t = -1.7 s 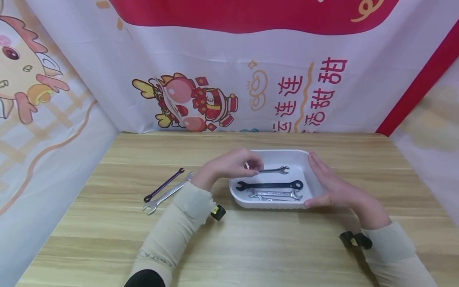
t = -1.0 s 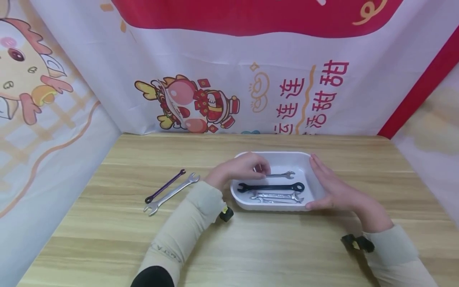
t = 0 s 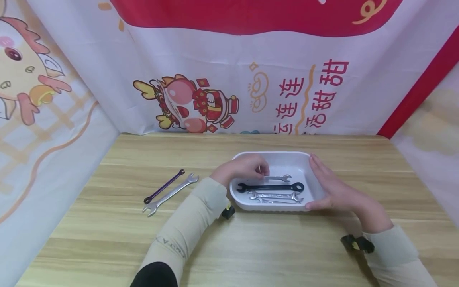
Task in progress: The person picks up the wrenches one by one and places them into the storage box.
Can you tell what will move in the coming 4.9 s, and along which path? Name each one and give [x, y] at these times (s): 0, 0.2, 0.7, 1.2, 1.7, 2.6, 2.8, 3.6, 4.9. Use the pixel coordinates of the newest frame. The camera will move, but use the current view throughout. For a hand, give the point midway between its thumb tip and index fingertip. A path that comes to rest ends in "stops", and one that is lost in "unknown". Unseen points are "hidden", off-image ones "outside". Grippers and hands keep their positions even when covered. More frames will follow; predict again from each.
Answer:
left hand: [262, 178] [261, 180] [262, 182] [262, 182] [264, 180] [242, 165] [236, 166] [211, 172] [173, 186]

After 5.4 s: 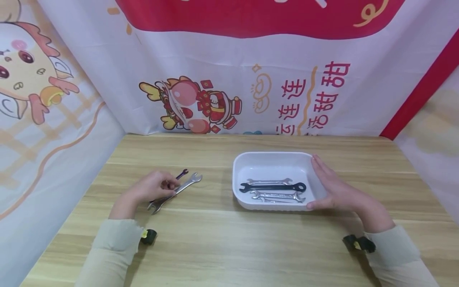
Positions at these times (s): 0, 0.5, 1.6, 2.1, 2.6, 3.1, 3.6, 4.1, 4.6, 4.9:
large silver open-end wrench: [176, 192] [177, 193] [180, 197] [183, 198] [184, 198] [184, 195] [182, 192] [180, 185] [183, 181] [190, 180]
left hand: [175, 190] [177, 192] [175, 199] [178, 200] [180, 199] [179, 196] [177, 192] [176, 185] [181, 181] [188, 180]

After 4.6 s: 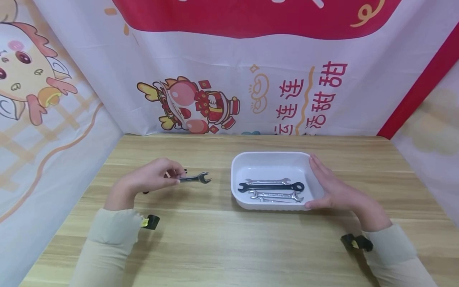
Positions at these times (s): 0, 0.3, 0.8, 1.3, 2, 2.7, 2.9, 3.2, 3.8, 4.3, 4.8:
large silver open-end wrench: [179, 180] [186, 180] [200, 174] [215, 170] [236, 169] [257, 168] [261, 168] [269, 169] [271, 183] [269, 190] [268, 190]
left hand: [179, 181] [186, 180] [200, 176] [215, 172] [235, 169] [255, 169] [259, 169] [266, 171] [269, 181] [267, 190] [266, 190]

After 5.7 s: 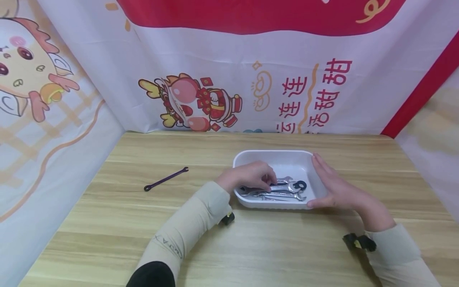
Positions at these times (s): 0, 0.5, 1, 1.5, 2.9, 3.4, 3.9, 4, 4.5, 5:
left hand: [270, 188] [270, 187] [262, 179] [253, 175] [197, 162] [179, 166] [173, 173] [173, 174] [171, 175] [168, 177]

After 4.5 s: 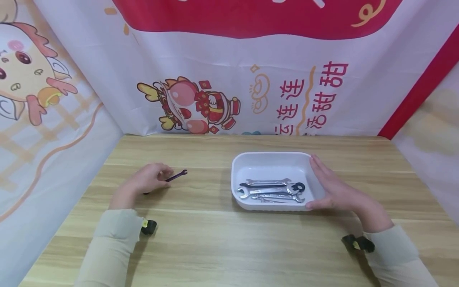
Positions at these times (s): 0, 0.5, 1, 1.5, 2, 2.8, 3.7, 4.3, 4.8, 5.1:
thin purple combination wrench: [166, 181] [167, 181] [166, 181] [166, 184] [166, 184] [163, 181] [163, 176] [172, 172] [179, 169] [183, 168]
left hand: [169, 178] [166, 179] [165, 182] [165, 185] [165, 185] [163, 183] [161, 177] [171, 173] [178, 171] [182, 169]

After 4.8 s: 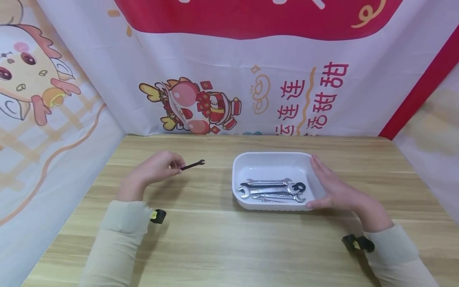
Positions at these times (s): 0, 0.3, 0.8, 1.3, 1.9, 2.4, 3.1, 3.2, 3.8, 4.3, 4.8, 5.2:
thin purple combination wrench: [180, 169] [184, 167] [192, 164] [205, 161] [225, 159] [242, 158] [261, 163] [263, 164] [264, 170] [263, 173] stops
left hand: [180, 170] [183, 169] [192, 167] [206, 163] [225, 161] [240, 160] [258, 164] [259, 166] [262, 172] [260, 174] [259, 177] [258, 177]

